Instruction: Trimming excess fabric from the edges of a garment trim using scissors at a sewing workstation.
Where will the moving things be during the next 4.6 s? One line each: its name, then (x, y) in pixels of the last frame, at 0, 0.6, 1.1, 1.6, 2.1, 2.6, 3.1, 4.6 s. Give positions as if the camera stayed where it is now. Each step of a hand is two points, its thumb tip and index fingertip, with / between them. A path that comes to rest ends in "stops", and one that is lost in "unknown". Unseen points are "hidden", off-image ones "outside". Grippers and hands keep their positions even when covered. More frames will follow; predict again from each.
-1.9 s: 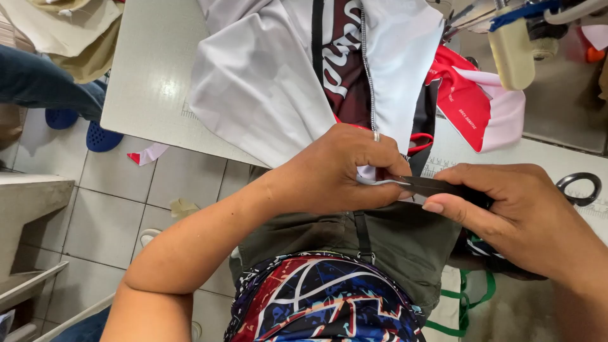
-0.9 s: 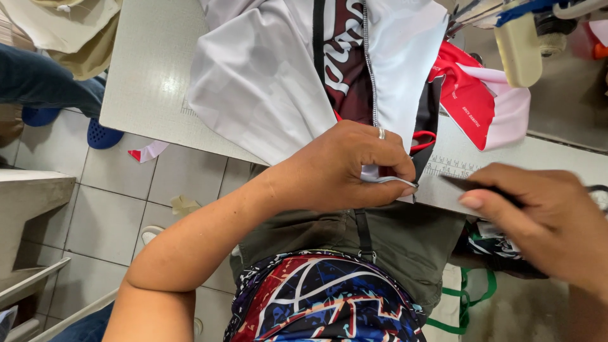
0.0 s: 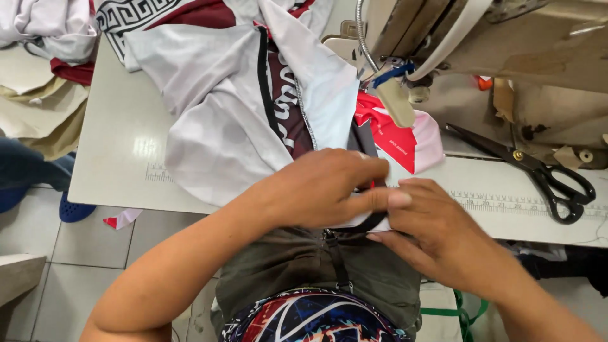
white sports jersey: (252, 105) (243, 107) (247, 104) (247, 107) (234, 104) stops
red fabric trim strip: (399, 138) (399, 138) (349, 139) (344, 166) (350, 184) (348, 160) (349, 157) (360, 186)
left hand: (402, 201)/(362, 196) (340, 195)/(321, 121) (341, 255)/(331, 204) (322, 217)/(293, 219) (327, 196)/(310, 182) (322, 154)/(319, 135) (301, 147)/(309, 153) (338, 170)/(342, 173)
right hand: (374, 236)/(401, 235) (402, 192)/(405, 174) (342, 223)/(347, 226) (349, 198)/(338, 197) (371, 194)/(364, 180) (401, 163)/(380, 177) (380, 172)/(379, 170) (373, 185)/(366, 156)

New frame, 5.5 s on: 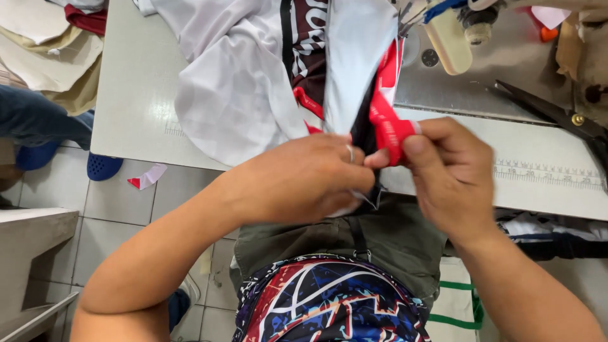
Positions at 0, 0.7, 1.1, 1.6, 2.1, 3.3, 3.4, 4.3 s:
white sports jersey: (275, 81) (278, 83) (273, 81) (275, 80) (280, 78) (272, 79) (273, 75) (239, 44)
red fabric trim strip: (389, 128) (384, 127) (382, 128) (376, 125) (378, 111) (387, 74) (387, 70) (390, 44)
left hand: (356, 199)/(344, 199) (346, 200)/(338, 199) (349, 203)/(341, 183) (352, 225)/(325, 229) (351, 213)/(330, 216) (370, 121)/(384, 113) (370, 118)/(386, 107) unknown
right hand: (410, 138)/(402, 142) (361, 194)/(358, 206) (369, 197)/(354, 199) (390, 140)/(385, 119) (372, 157)/(368, 155) (392, 152)/(393, 153) (393, 148)/(395, 149) (389, 84)/(388, 86)

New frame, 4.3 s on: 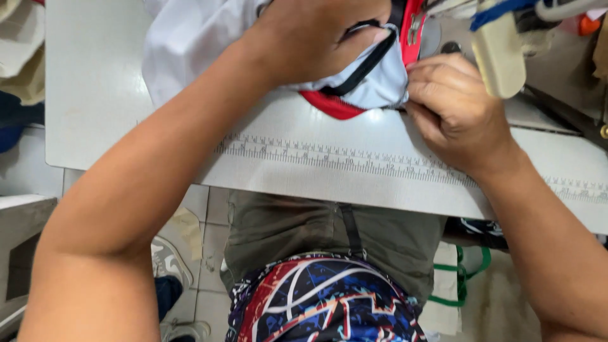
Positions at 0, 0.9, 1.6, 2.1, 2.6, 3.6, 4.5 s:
white sports jersey: (223, 38) (263, 75) (250, 72) (246, 71) (345, 74) (285, 80) (288, 83)
red fabric trim strip: (411, 43) (402, 108) (403, 86) (406, 72) (408, 61) (409, 115) (416, 103)
right hand: (406, 91)/(406, 93) (390, 181)/(386, 175) (395, 153)/(391, 148) (403, 110)/(399, 112) (400, 91)/(404, 92) (421, 172)/(395, 168) (405, 181)/(404, 177)

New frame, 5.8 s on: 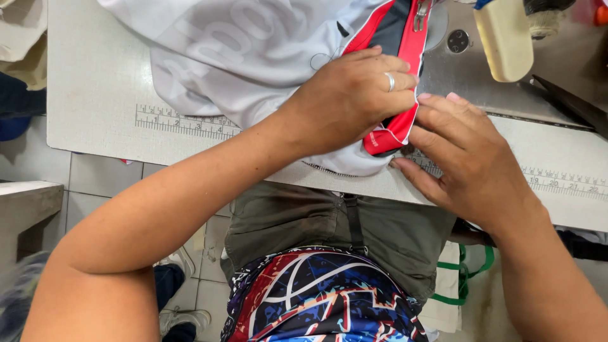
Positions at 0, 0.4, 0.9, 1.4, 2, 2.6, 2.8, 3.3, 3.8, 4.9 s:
black tailor's scissors: (579, 107) (579, 107) (578, 107) (578, 107) (489, 126) (434, 117) (433, 118) (471, 142) (416, 191) outside
white sports jersey: (266, 62) (259, 52) (238, 43) (240, 60) (244, 48) (240, 54) (237, 54) (279, 77) (268, 89) (289, 53)
red fabric trim strip: (410, 62) (405, 100) (406, 77) (406, 77) (409, 74) (405, 60) (403, 60) (398, 109) (399, 108) (409, 97)
left hand: (401, 95)/(392, 107) (412, 79)/(396, 90) (346, 104)/(332, 48) (318, 49)/(315, 47) (351, 47)/(332, 56) (348, 78)/(346, 74) (351, 86)/(346, 81) (363, 179)/(362, 182) (359, 206)/(355, 210) (387, 237)/(368, 227)
right hand: (396, 160)/(403, 135) (397, 145)/(409, 118) (473, 124)/(494, 87) (556, 106)/(570, 88) (454, 123)/(465, 120) (394, 117)/(395, 129) (390, 117)/(387, 124) (426, 145)/(433, 147) (384, 200)/(411, 199) (510, 72)/(541, 63)

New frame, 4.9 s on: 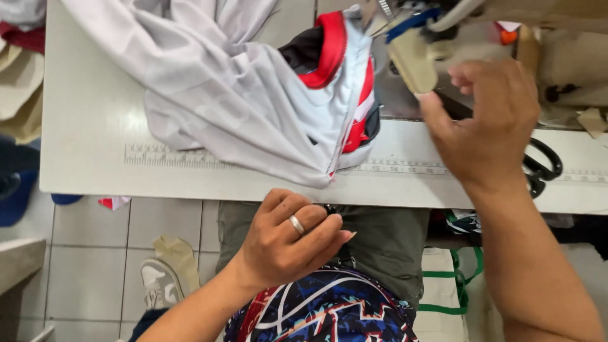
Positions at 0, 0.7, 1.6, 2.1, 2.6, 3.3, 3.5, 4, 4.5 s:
black tailor's scissors: (527, 161) (527, 161) (527, 161) (527, 161) (527, 161) (451, 151) (391, 197) (376, 206) (359, 203)
white sports jersey: (252, 90) (252, 90) (242, 109) (249, 116) (219, 58) (236, 99) (239, 115) (241, 121) (247, 123)
red fabric trim strip: (359, 119) (359, 119) (329, 129) (351, 164) hidden hidden hidden (345, 161) (345, 161)
left hand: (351, 231)/(335, 225) (381, 248)/(364, 240) (284, 141)/(277, 143) (322, 188)/(323, 193) (333, 202)/(326, 205) (319, 198)/(321, 202) (311, 199)/(314, 205) (306, 197)/(312, 203) (304, 194)/(312, 203)
right hand: (435, 88)/(453, 79) (406, 103)/(431, 91) (426, 100)/(440, 106) (424, 91)/(447, 88) (414, 113)/(435, 120) (426, 148)/(428, 138) (377, 204)/(386, 192) (364, 214)/(387, 217) (357, 212)/(378, 215)

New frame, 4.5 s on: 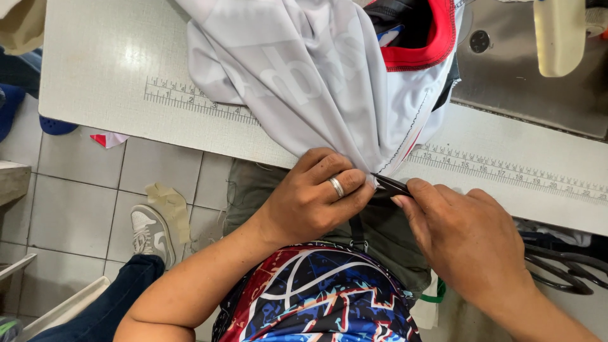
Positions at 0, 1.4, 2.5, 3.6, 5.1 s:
black tailor's scissors: (413, 195) outside stops
white sports jersey: (318, 76) (321, 54) (258, 17) (270, 37) (254, 46)
red fabric trim strip: (412, 144) (444, 79) (467, 86) (464, 87) (447, 57)
left hand: (361, 175)/(367, 187) (484, 272)/(439, 255) (406, 212)/(386, 186) (463, 243)/(435, 235) (417, 116)/(426, 105)
right hand: (400, 202)/(422, 210) (435, 197)/(428, 146) (413, 198)/(415, 163) (432, 137)/(424, 134) (442, 154)/(439, 158)

